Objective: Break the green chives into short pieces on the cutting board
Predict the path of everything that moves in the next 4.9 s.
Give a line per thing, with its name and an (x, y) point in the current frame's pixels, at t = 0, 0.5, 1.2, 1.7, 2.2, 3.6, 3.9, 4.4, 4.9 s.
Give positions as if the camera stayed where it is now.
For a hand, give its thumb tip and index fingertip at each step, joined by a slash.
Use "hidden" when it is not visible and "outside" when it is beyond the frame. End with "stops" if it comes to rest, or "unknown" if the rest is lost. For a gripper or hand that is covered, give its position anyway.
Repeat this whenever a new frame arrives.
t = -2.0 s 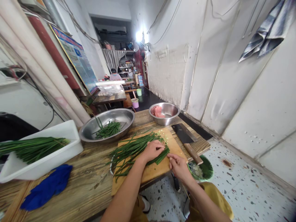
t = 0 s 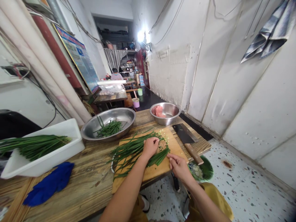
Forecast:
left hand: (158, 140)/(160, 142) (158, 141)/(161, 142) (164, 147)/(165, 150) (159, 143)/(160, 142) (158, 141)/(161, 141) (163, 146)/(166, 148) (156, 141)/(157, 142) (157, 141)/(158, 142) (157, 140)/(161, 143)

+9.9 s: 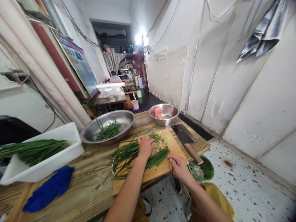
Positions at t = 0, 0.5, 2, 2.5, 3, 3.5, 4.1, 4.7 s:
left hand: (155, 143)/(155, 142) (155, 143)/(154, 144) (158, 142)/(161, 142) (160, 144)/(163, 143) (154, 144)/(154, 144) (155, 141)/(156, 143) (157, 141)/(159, 142) (157, 141)/(159, 143)

